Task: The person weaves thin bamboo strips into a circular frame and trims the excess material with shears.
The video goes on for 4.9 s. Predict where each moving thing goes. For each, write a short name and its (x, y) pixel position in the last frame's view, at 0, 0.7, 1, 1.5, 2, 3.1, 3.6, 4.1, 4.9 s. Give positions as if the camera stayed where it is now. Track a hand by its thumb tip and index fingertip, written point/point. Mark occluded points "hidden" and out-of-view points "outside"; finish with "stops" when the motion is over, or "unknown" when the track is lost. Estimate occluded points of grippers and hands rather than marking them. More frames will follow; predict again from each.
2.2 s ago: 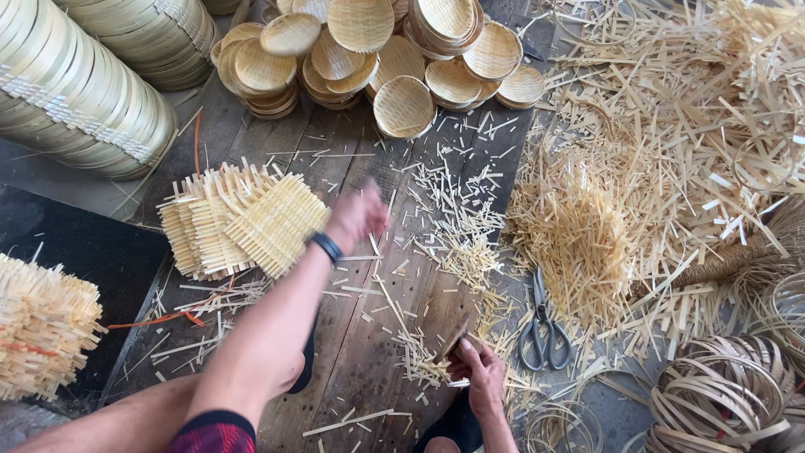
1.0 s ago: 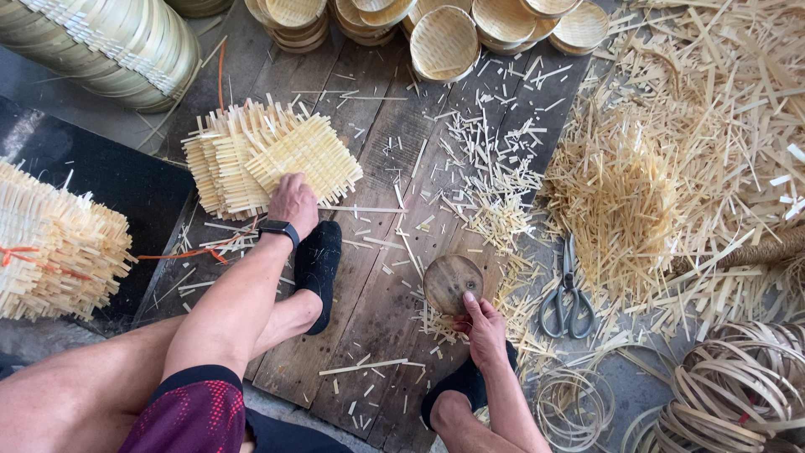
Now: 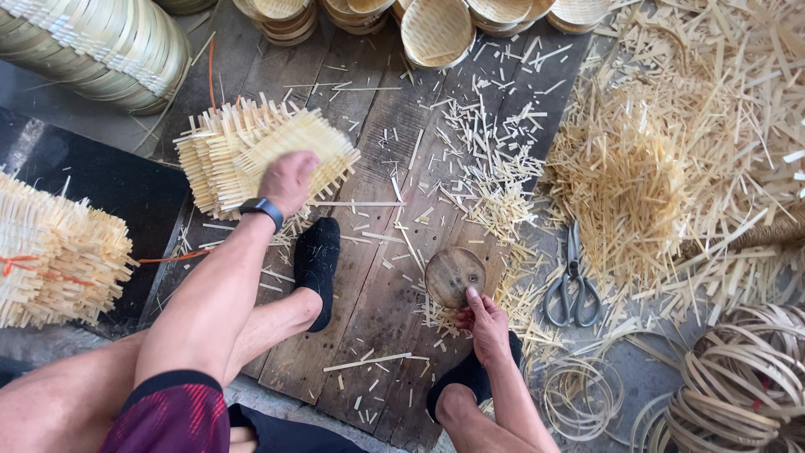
square woven bamboo mat: (299, 151) (465, 274) (463, 273) (472, 270) (471, 279) stops
thin bamboo ring: hidden hidden hidden hidden (571, 410) (580, 374) (521, 339) (493, 341) (497, 292)
left hand: (313, 160)/(316, 162) (435, 312)/(448, 301) (427, 266)/(424, 256) (426, 259)/(420, 242) (395, 232)/(391, 223) (526, 281)/(522, 284) (521, 292)/(521, 299) (490, 243)/(484, 295) (475, 231)/(472, 253)
right hand: (473, 292)/(465, 303) (483, 291)/(483, 289) (483, 291)/(484, 289) (530, 306)/(536, 302) (566, 436)/(590, 452) (589, 370)/(587, 370) (531, 308)/(545, 295) (507, 309)/(499, 285) (567, 281)/(529, 302)

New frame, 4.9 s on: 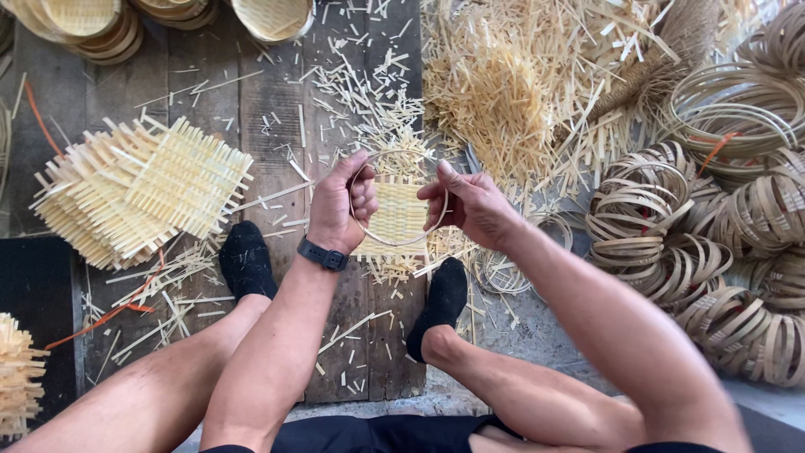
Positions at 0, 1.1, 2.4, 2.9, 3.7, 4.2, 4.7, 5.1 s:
square woven bamboo mat: (392, 218) (392, 218) (392, 218) (392, 218) (391, 204) (393, 203) (384, 209) (389, 191)
thin bamboo ring: (398, 198) (382, 195) (373, 215) (374, 213) (386, 210) (386, 208) (379, 214) hidden
left hand: (357, 152)/(363, 173) (345, 171)/(345, 193) (344, 202)/(342, 202) (346, 201)/(344, 198) (387, 187)/(388, 180) (385, 175)/(378, 179) (386, 179)/(383, 186) (377, 195)/(378, 182)
right hand: (446, 162)/(426, 195) (415, 177)/(425, 207) (401, 209)/(406, 205) (402, 208)/(406, 205) (372, 233)/(369, 252) (397, 208)/(396, 223) (404, 193)/(406, 201) (533, 174)/(550, 174)

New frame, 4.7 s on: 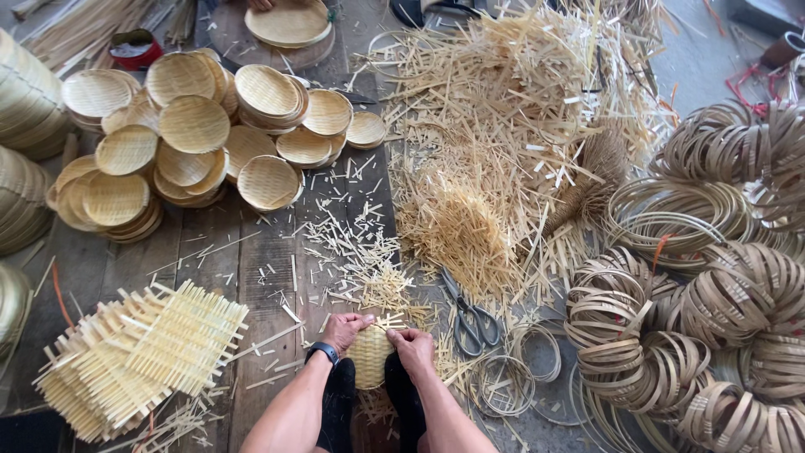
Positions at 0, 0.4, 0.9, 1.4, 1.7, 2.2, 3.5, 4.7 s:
round wooden mold with handle: hidden (364, 330) (345, 361) (367, 340) (372, 343) (378, 353) (369, 353) (368, 355)
square woven bamboo mat: (370, 352) (372, 334) hidden hidden hidden hidden hidden hidden
metal shears: (467, 313) (467, 313) (453, 312) (451, 369) (431, 363) (424, 355) stops
left hand: (374, 319)/(373, 325) (366, 337)/(365, 324) (355, 378)/(348, 343) (375, 351)/(360, 323) (381, 351)/(364, 331) (380, 363)/(382, 337) (375, 365)/(367, 338) (362, 372)/(369, 345)
right hand: (389, 332)/(393, 339) (495, 302)/(512, 298) (456, 343)/(471, 322) (443, 381)/(461, 385) (426, 377)/(449, 365) (439, 366)/(453, 353) (438, 353)/(448, 347) (433, 349)/(446, 344)

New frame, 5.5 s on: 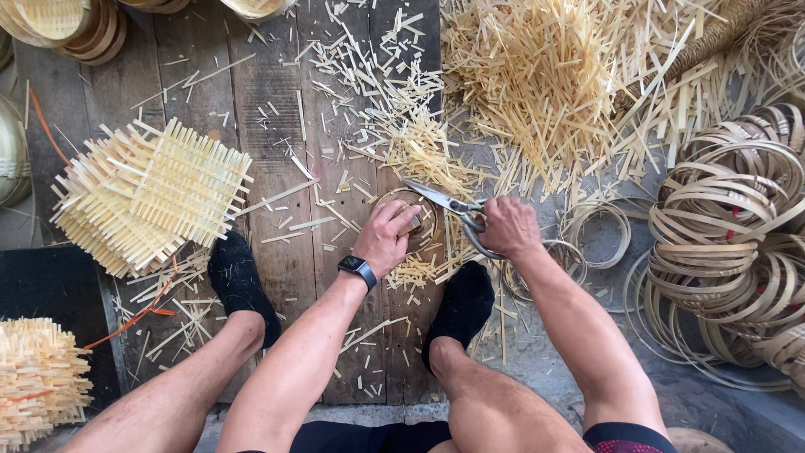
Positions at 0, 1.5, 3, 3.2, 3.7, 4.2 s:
round wooden mold with handle: (404, 219) (418, 234) (432, 243) (421, 242) (386, 224) (388, 222)
square woven bamboo mat: hidden hidden (258, 97) outside hidden hidden
square woven bamboo mat: (191, 182) (191, 182) (191, 182) (191, 182) (191, 182) (270, 149)
thin bamboo ring: hidden (419, 233) (258, 97) outside hidden hidden
metal shears: (460, 210) (510, 177) stops
left hand: (400, 233)/(418, 208) (404, 214)/(397, 210) (187, 104)/(225, 94) (250, 92)/(289, 125) (338, 204)/(324, 189) (275, 209)/(282, 185)
right hand: (476, 224)/(495, 213) (447, 217)/(446, 221) (449, 232)/(437, 237) (436, 230)/(424, 232) (415, 228)/(411, 224) (436, 210)/(424, 210)

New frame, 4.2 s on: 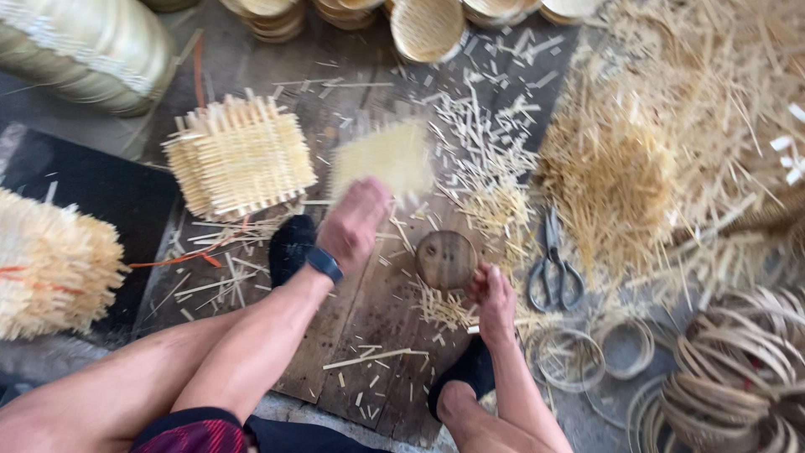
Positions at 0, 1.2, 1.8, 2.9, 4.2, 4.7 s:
square woven bamboo mat: (382, 161) (453, 266) stops
thin bamboo ring: (623, 347) (633, 358) (631, 358) (618, 360) (455, 302) (458, 274)
left hand: (368, 210)/(385, 194) (420, 253)/(406, 230) (399, 223)/(390, 205) (571, 287)/(582, 294) (439, 229)/(434, 245) (428, 221)/(422, 239)
right hand: (494, 267)/(479, 263) (626, 366)/(628, 357) (615, 381)/(617, 387) (642, 333)/(667, 316) (519, 266)/(494, 276) (504, 254)/(493, 281)

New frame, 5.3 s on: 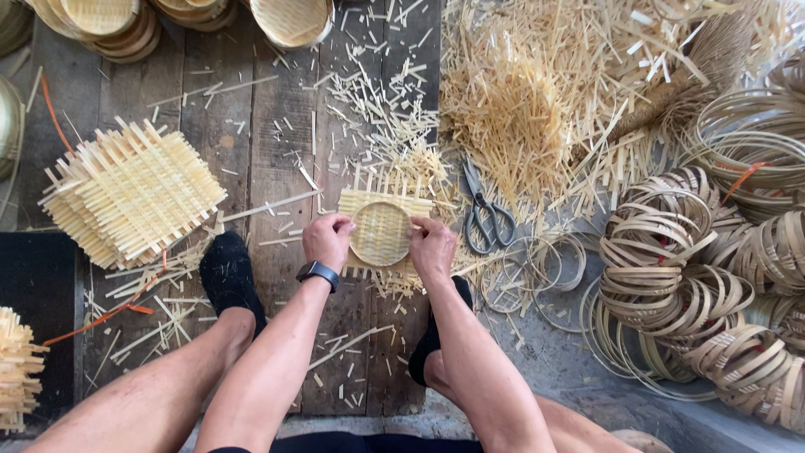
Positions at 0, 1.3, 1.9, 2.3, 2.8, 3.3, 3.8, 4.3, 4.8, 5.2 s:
round wooden mold with handle: hidden hidden hidden hidden hidden (388, 202) (387, 228) (387, 206) (391, 216) (397, 216)
square woven bamboo mat: (384, 229) (384, 229) (404, 216) (395, 219) (390, 221) (407, 198) hidden hidden hidden hidden
thin bamboo ring: (380, 233) (383, 227) (399, 228) (392, 222) (387, 223) hidden hidden hidden hidden hidden
metal shears: (483, 209) (483, 209) (483, 209) (483, 209) (483, 209) (483, 209) (471, 203) (471, 257) (449, 243) (455, 231)
left hand: (352, 222)/(349, 219) (354, 217)/(350, 214) (398, 198)/(400, 192) (395, 184)/(392, 186) (392, 186)/(388, 188) (385, 217)/(388, 206) (379, 245)/(395, 222) (397, 224)/(385, 193) (404, 232)/(394, 203) (396, 236)/(405, 207)
right hand: (412, 229)/(415, 217) (412, 228)/(417, 223) (385, 249)/(380, 264) (384, 241)/(382, 266) (414, 200)/(417, 218) (546, 197)/(564, 196) (471, 237)/(488, 218) (462, 269)/(482, 272) (459, 251)/(468, 248) (461, 241)/(476, 237)

